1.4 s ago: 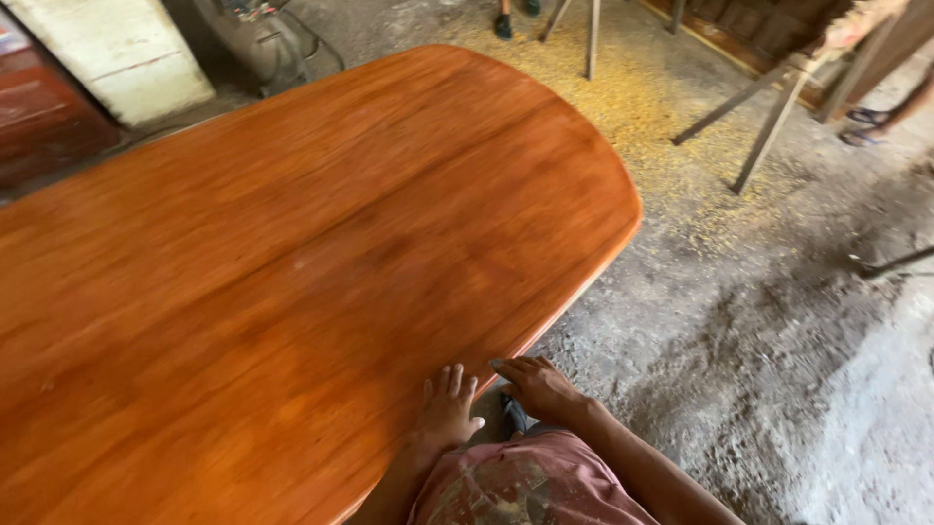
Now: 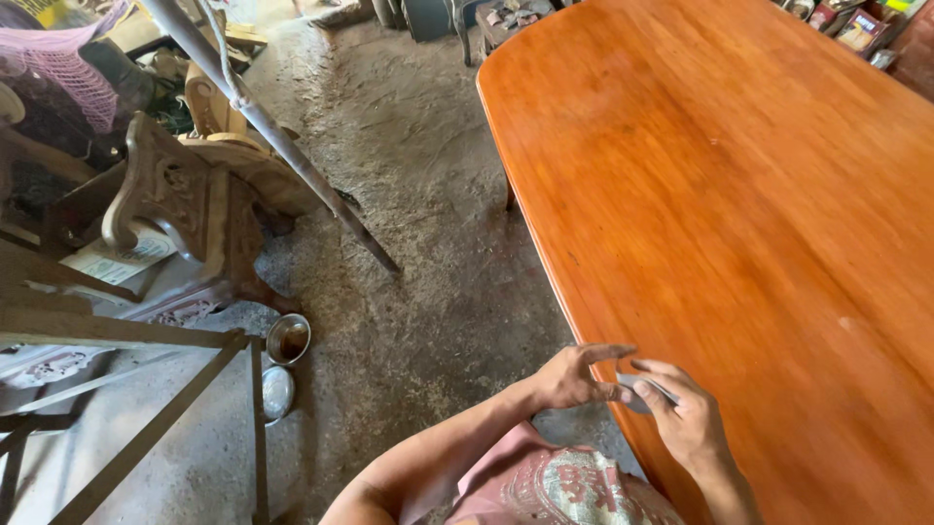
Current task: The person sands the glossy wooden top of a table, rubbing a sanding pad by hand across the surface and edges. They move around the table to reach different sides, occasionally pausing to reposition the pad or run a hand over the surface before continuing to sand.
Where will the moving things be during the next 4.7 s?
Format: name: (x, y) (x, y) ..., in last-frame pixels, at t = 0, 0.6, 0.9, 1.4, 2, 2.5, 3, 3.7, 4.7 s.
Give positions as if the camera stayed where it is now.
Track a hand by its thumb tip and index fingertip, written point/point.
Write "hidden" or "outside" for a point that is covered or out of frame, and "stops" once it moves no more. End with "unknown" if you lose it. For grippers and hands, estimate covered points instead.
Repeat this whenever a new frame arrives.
grey sanding pad: (642, 392) (679, 405) (665, 394) (644, 381) (658, 386) (674, 426) (682, 415) (667, 390) (643, 435)
left hand: (627, 401)/(629, 341) (674, 392)/(683, 384) (661, 384)/(667, 376) (640, 370)/(641, 363) (651, 380)/(657, 334) (670, 409)/(677, 416) (678, 420)/(694, 386) (661, 393)/(664, 376) (636, 428)/(617, 418)
right hand: (641, 386)/(634, 374) (693, 388)/(699, 385) (678, 379)/(684, 374) (654, 363)/(658, 359) (666, 375)/(666, 372) (689, 413)/(689, 412) (701, 411)/(695, 408) (680, 379)/(681, 376) (665, 454)/(677, 463)

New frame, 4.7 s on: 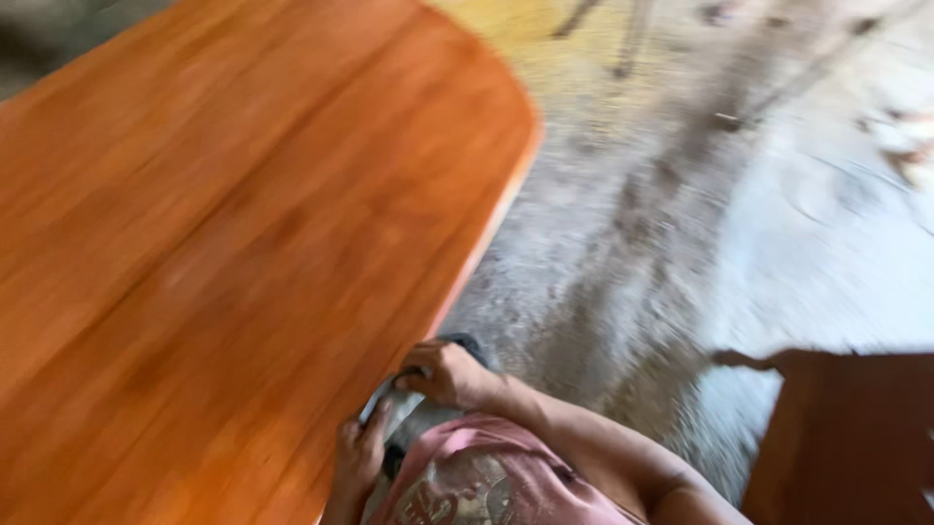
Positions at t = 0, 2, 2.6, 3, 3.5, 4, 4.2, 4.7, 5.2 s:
grey sanding pad: (391, 401) (198, 524) (301, 398) (365, 346) (310, 418) (311, 417) (311, 417) (312, 416) outside
left hand: (385, 404)/(386, 422) (243, 506)/(209, 486) (342, 410)/(331, 385) (387, 372)/(374, 344) (344, 436)/(340, 403) (404, 360)/(402, 331) (407, 341)/(401, 313) (342, 433)/(335, 415) outside
right hand: (402, 386)/(402, 372) (374, 293)/(365, 265) (373, 291)/(360, 262) (388, 283)/(380, 255) (424, 253)/(432, 219) (421, 242)/(433, 207) (425, 251)/(436, 214) (441, 246)/(446, 213) (295, 348)/(273, 319)

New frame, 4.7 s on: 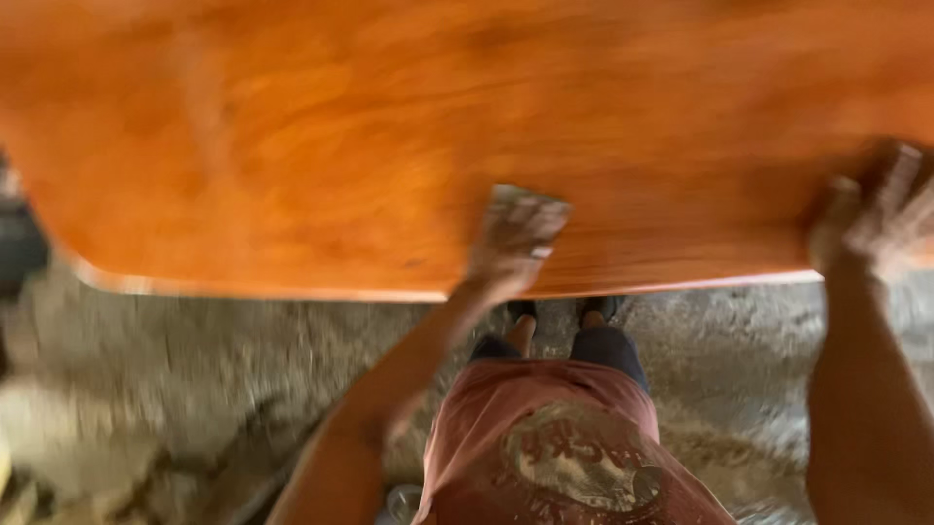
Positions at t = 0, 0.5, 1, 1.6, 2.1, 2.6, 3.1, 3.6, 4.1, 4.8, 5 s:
grey sanding pad: (525, 206) (327, 241) (409, 273) (452, 279) (404, 312) (368, 307) (685, 152) (669, 172) (319, 256) (467, 298) (440, 303)
left hand: (533, 246)/(541, 224) (349, 262)/(323, 231) (383, 289)/(384, 278) (429, 312)/(428, 311) (378, 328)/(372, 315) (342, 312)/(340, 307) (348, 289)/(352, 289) (390, 262)/(388, 240) (270, 248)/(274, 236) (420, 275)/(430, 224) (428, 298)/(438, 251)
right hand: (844, 184)/(917, 151) (569, 126)/(584, 76) (423, 251)/(401, 224) (452, 250)/(446, 245) (405, 298)/(380, 290) (365, 299)/(380, 288) (645, 165)/(662, 141) (642, 184)/(653, 166) (319, 260)/(312, 245) (465, 292)/(483, 275) (420, 304)/(432, 291)

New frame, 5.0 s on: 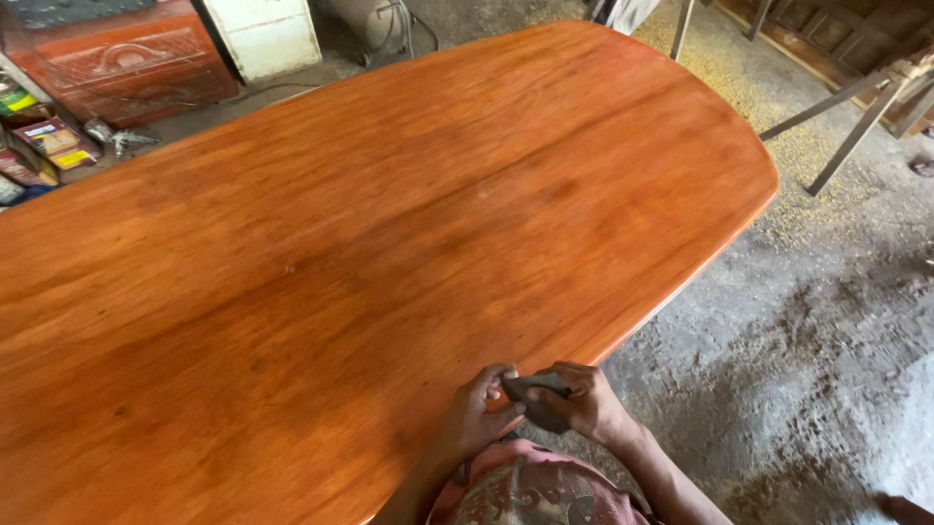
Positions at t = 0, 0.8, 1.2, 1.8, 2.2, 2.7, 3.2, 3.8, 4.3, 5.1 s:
grey sanding pad: (539, 398) (487, 389) (495, 384) (510, 380) (507, 379) (505, 383) (494, 390) (512, 339) (672, 219) (571, 256)
left hand: (522, 408)/(507, 371) (469, 387)/(467, 388) (479, 381)/(477, 381) (494, 376)/(491, 375) (492, 373)/(490, 371) (492, 377)/(488, 377) (484, 382)/(480, 383) (458, 401)/(442, 382) (499, 355)/(471, 339) (493, 352)/(462, 338)
right hand: (534, 395)/(532, 386) (489, 391)/(475, 373) (502, 385)/(489, 368) (511, 403)/(502, 374) (510, 393)/(500, 367) (504, 405)/(493, 370) (498, 416)/(483, 377) (509, 360)/(493, 332) (651, 224)/(661, 201) (557, 288)/(551, 263)

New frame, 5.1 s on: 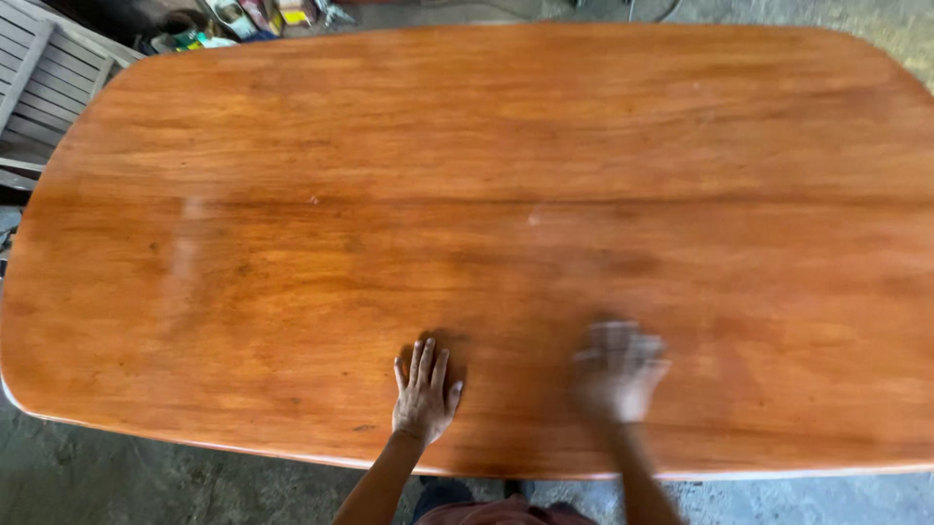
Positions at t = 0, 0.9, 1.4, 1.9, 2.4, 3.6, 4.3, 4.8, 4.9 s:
grey sanding pad: (619, 341) (704, 371) (606, 367) (542, 361) (555, 336) (513, 289) (430, 390) (247, 481) (227, 486)
left hand: (458, 383)/(441, 349) (458, 379)/(441, 344) (504, 357)/(487, 325) (506, 359)/(489, 327) (505, 363)/(489, 330) (514, 372)/(498, 338) (416, 457)/(385, 417) (255, 503)/(207, 471) (221, 511)/(184, 477)
right hand: (578, 363)/(590, 334) (665, 392)/(677, 355) (582, 389)/(578, 360) (538, 382)/(538, 349) (544, 360)/(544, 329) (520, 304)/(524, 274) (440, 415)/(425, 392) (250, 472)/(249, 467) (228, 486)/(230, 481)

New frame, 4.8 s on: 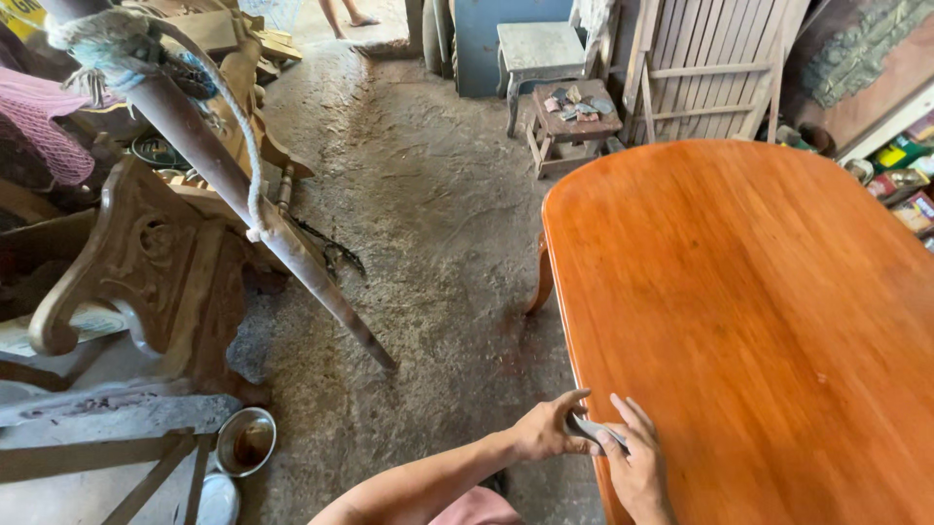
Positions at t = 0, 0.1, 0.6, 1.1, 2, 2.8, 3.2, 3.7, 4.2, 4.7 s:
grey sanding pad: (595, 432) (591, 418) (592, 411) (626, 414) (585, 367) (670, 421) (648, 386) (662, 318) (628, 174) (559, 130)
left hand: (594, 454)/(583, 387) (584, 428)/(574, 369) (591, 418)/(595, 405) (628, 425)/(642, 393) (583, 382)/(598, 358) (660, 423)/(692, 432) (632, 388)/(673, 391) (650, 336)/(678, 333) (633, 186)/(640, 176) (570, 136)/(579, 124)
right hand: (604, 433)/(603, 427) (595, 421)/(592, 418) (606, 397)/(602, 389) (643, 399)/(632, 383) (648, 431)/(652, 423) (635, 481)/(642, 497) (632, 418)/(643, 433) (686, 355)/(725, 358) (667, 321)/(696, 332) (650, 350)/(677, 358)

